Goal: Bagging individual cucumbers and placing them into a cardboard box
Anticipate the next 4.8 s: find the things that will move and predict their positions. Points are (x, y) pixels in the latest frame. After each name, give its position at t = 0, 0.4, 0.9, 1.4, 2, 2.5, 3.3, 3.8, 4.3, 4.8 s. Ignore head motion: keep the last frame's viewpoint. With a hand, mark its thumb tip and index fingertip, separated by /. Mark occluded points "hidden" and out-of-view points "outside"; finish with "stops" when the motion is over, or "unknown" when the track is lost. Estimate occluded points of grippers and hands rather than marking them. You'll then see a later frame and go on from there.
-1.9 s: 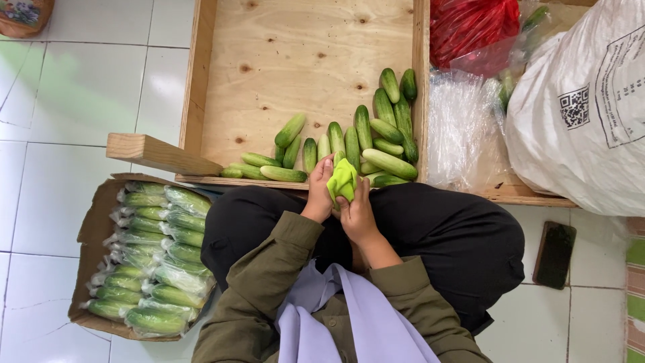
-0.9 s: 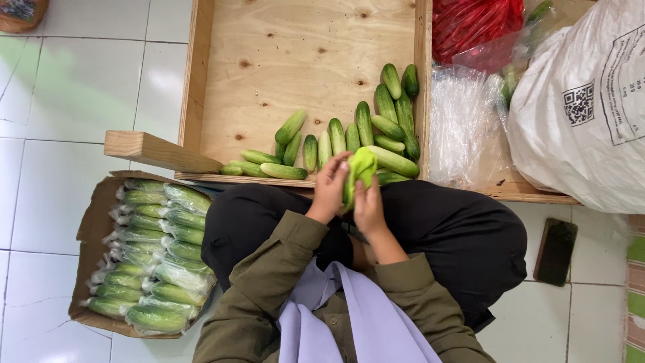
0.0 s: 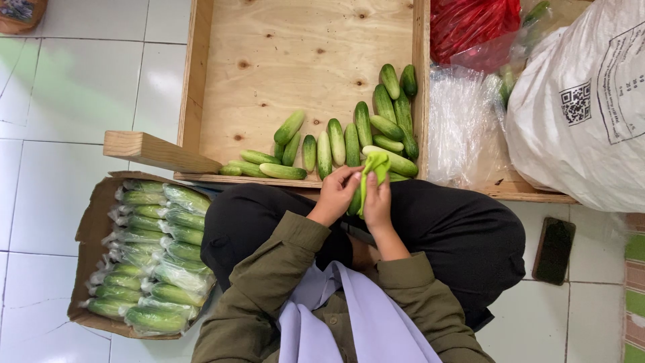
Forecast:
lime green cloth: (376, 168) (343, 178) (355, 177) (359, 170) (356, 171) (373, 164) (367, 169) (358, 167) (368, 172) (358, 167)
left hand: (360, 174)/(365, 167) (330, 160)/(339, 155) (347, 157)/(358, 156) (342, 166)/(335, 148) (340, 158)/(350, 161) (357, 170)/(364, 170) (351, 169)/(360, 167) (343, 164)/(348, 158) (353, 168)/(363, 168) (341, 160)/(354, 158)
right hand: (375, 173)/(374, 161) (339, 199)/(352, 166) (349, 194)/(369, 167) (356, 181)/(368, 159) (356, 192)/(367, 166) (370, 173)/(371, 162) (361, 180)/(376, 161) (350, 179)/(368, 162) (356, 183)/(379, 163) (348, 180)/(365, 160)

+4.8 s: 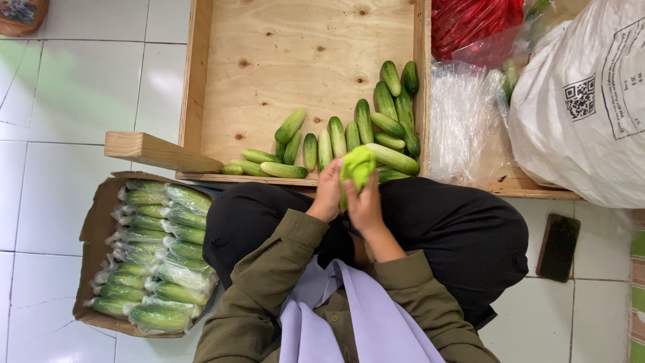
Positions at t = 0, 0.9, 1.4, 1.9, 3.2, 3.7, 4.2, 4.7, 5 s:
lime green cloth: (358, 166) (381, 166) (348, 171) (374, 166) (347, 176) (341, 173) stops
small green cucumber: hidden (359, 195) (357, 195) (354, 195) (339, 176) (397, 183) (426, 191) (424, 188) (432, 186)
left hand: (341, 159)/(354, 157) (370, 177)/(372, 167) (333, 160)/(335, 153) (359, 172)/(360, 164) (332, 162)/(335, 148) (397, 179)/(391, 158) (444, 154)/(448, 146) (433, 151)/(429, 153) (455, 150)/(464, 148)
right hand: (347, 179)/(365, 159) (384, 174)/(384, 159) (338, 186)/(353, 162) (373, 173)/(368, 169) (347, 194)/(343, 187) (386, 192)/(400, 165) (420, 197)/(426, 178) (419, 194)/(422, 174) (425, 189)/(430, 170)

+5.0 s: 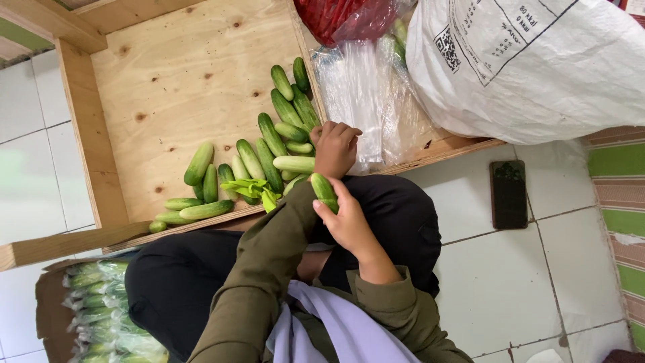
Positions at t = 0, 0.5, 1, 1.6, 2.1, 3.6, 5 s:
small green cucumber: (324, 193) (343, 190) (285, 223) (286, 219) (251, 216) (227, 252) (200, 221)
clear plastic bag: (345, 116) (302, 162) (253, 209) (231, 221) (231, 216) (207, 250) (179, 179)
left hand: (354, 139)/(360, 135) (288, 199)/(287, 189) (229, 211)/(244, 199) (222, 217)/(227, 204) (235, 224)/(225, 211) (219, 237)/(235, 223) (200, 207)/(206, 198)
right hand: (313, 200)/(319, 176) (315, 194)/(336, 177) (266, 230)/(273, 213) (276, 228)/(279, 212) (250, 235)/(267, 206) (188, 249)/(191, 252) (242, 211)/(240, 201)

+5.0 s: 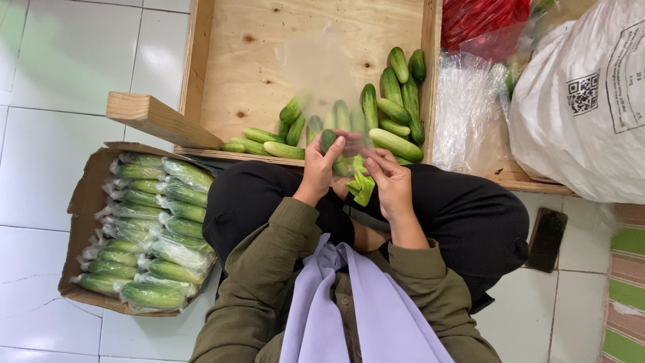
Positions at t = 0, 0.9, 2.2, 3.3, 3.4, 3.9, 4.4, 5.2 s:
small green cucumber: (334, 151) (341, 157) (344, 158) (343, 201) (343, 207) (343, 202) (340, 208) (384, 183)
clear plastic bag: (328, 106) (322, 115) (325, 117) (371, 161) (377, 175) (376, 167) (377, 188) (386, 161)
left hand: (345, 137)/(347, 133) (336, 135)/(349, 137) (341, 140)/(344, 131) (363, 170)/(356, 188) (370, 186)/(357, 201) (371, 166)/(361, 193) (377, 186)/(361, 203) (377, 175)/(371, 173)
right hand: (366, 159)/(365, 149) (343, 171)/(337, 169) (340, 174)/(357, 162) (374, 168)/(376, 119) (374, 187)/(361, 146) (414, 128)/(425, 106) (395, 191)/(386, 192) (397, 153)/(398, 144)

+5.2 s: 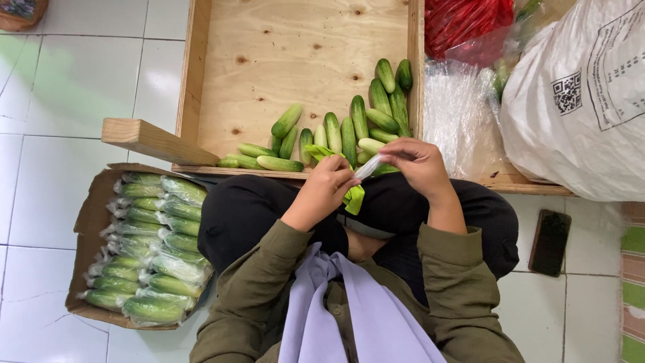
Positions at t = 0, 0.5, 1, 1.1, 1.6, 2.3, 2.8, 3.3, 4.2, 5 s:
small green cucumber: (366, 190) (399, 167) hidden hidden hidden hidden (362, 206) (348, 206) (347, 211) (343, 202)
clear plastic bag: (367, 168) (393, 160) (360, 152) (356, 155) (366, 172) (364, 188) (359, 197) (349, 201) (349, 207) (343, 196)
left hand: (359, 182)/(354, 180) (388, 143)/(387, 142) (366, 153)/(361, 156) (362, 155)/(357, 156) (371, 173)/(368, 173) (367, 190)/(360, 187) (357, 188)/(353, 184) (347, 174)/(348, 169) (353, 191)/(368, 181) (339, 176)/(346, 165)
right hand: (378, 160)/(378, 151) (365, 165)/(359, 156) (357, 177)/(364, 175) (360, 177)/(366, 172) (370, 175)/(378, 176) (369, 180)/(360, 167) (359, 184)/(355, 177) (357, 179)/(356, 175) (367, 179)/(365, 179) (385, 173)/(377, 163)

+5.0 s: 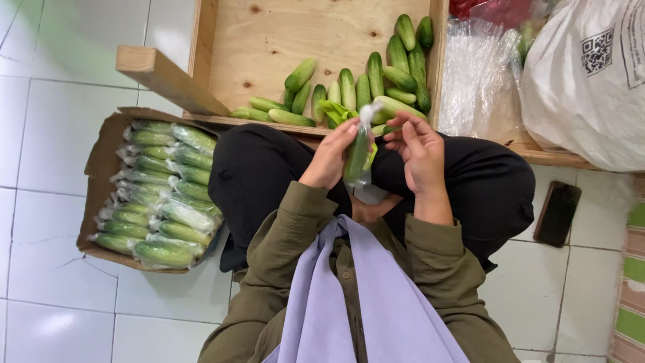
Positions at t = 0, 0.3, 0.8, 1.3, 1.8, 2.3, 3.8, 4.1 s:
lime green cloth: (340, 116) (340, 116) (340, 116) (340, 116) (340, 116) (340, 116) (338, 114) (342, 129)
small green cucumber: (358, 155) (347, 148) (269, 148) (162, 186) (136, 199) (129, 202) hidden hidden
clear plastic bag: (359, 149) (344, 140) (264, 143) (158, 185) (132, 199) (125, 201) hidden hidden
left hand: (356, 128)/(364, 118) (334, 126)/(330, 110) (243, 136)/(236, 125) (141, 203)/(126, 206) (140, 213)/(123, 210) (137, 215)/(126, 202) (278, 123)/(280, 105) (310, 130)/(337, 109)
right hand: (405, 123)/(397, 114) (361, 149)/(358, 137) (282, 164)/(282, 141) (171, 193)/(170, 176) (139, 201)/(142, 189) (146, 203)/(143, 198) (349, 135)/(342, 131) (364, 131)/(349, 128)

